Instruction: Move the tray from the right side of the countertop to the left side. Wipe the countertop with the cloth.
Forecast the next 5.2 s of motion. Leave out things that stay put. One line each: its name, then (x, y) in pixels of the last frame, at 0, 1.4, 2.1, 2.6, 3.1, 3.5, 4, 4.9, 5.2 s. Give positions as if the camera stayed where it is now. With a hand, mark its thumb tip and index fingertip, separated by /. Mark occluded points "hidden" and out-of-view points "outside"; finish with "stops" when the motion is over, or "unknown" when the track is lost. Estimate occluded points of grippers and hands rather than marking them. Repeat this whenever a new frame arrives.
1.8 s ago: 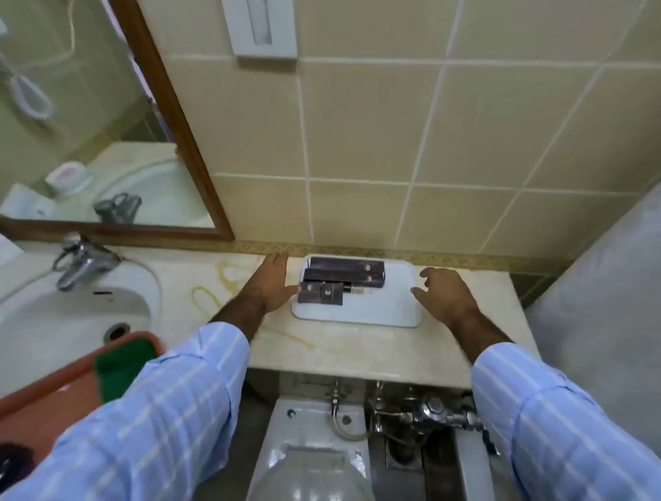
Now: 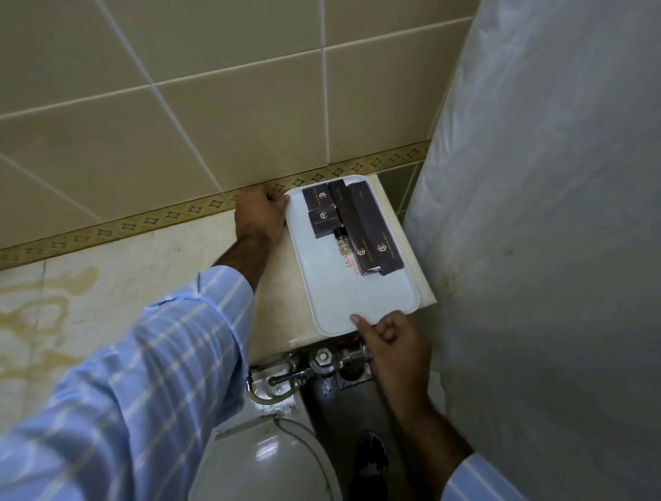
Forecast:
green cloth: hidden outside outside outside outside (56, 341) (66, 353) (152, 334) (147, 337)
left hand: (285, 194)/(281, 202) outside outside outside outside (67, 334)/(49, 306) (73, 350)/(61, 318) (161, 341)/(156, 307) (57, 336)/(36, 316)
right hand: (361, 311)/(386, 335) outside outside (172, 275)/(173, 244) (170, 274)/(175, 243) (172, 274)/(174, 243) (176, 270)/(174, 242) (174, 273)/(173, 244) (146, 269)/(160, 235)

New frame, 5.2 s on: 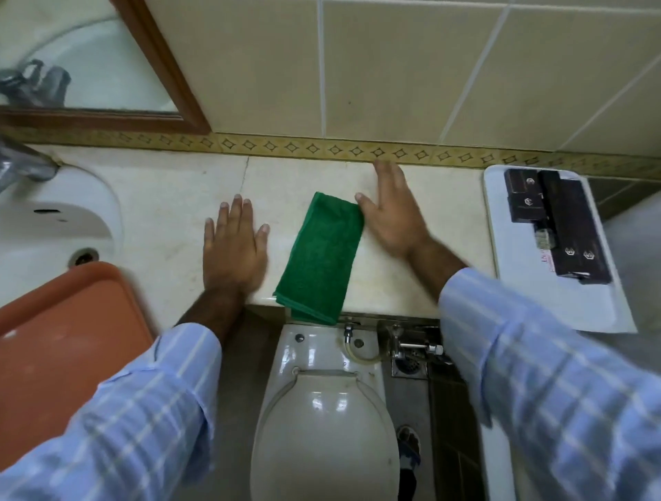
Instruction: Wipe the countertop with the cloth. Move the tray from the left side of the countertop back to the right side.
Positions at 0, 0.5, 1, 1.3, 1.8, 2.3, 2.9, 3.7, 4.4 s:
green cloth: (322, 257) (430, 267) (418, 258) (365, 222) (312, 245) (292, 247) (203, 201) (186, 209) (186, 209)
left hand: (260, 227)/(242, 202) (262, 228)/(244, 203) (261, 227)/(244, 202) (258, 223)/(240, 198) (277, 216)/(256, 201) (255, 222)/(245, 220) (133, 211)/(131, 208) (481, 209)/(464, 162) (480, 189)/(468, 185)
right hand: (361, 194)/(375, 166) (392, 267)/(436, 249) (379, 258)/(417, 234) (327, 233)/(349, 196) (341, 273)/(364, 272) (329, 255)/(332, 244) (219, 223)/(231, 207) (558, 276)/(594, 257) (631, 326)/(623, 325)

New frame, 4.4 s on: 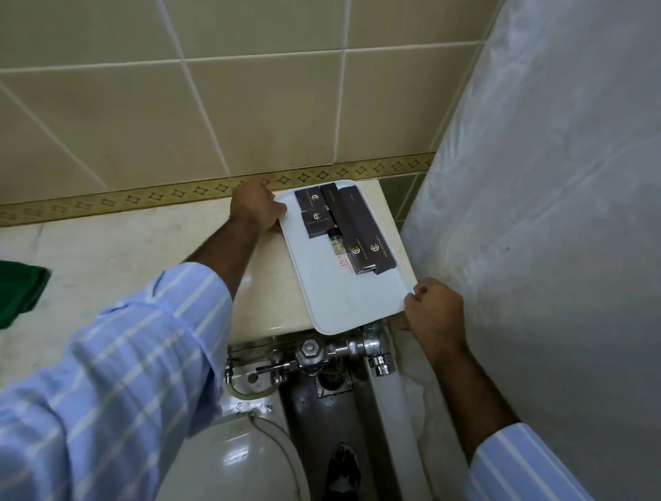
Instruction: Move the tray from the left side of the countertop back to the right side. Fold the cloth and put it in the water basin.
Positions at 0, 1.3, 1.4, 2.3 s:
white tray with toiletries: (343, 255) (194, 240) (191, 240) (139, 255)
green cloth: (15, 289) (15, 289) (15, 289) (23, 275)
left hand: (279, 208)/(272, 207) (119, 294)/(106, 293) (117, 285)/(106, 293) outside
right hand: (413, 299)/(411, 300) (260, 192)/(278, 198) (262, 193)/(277, 199) outside

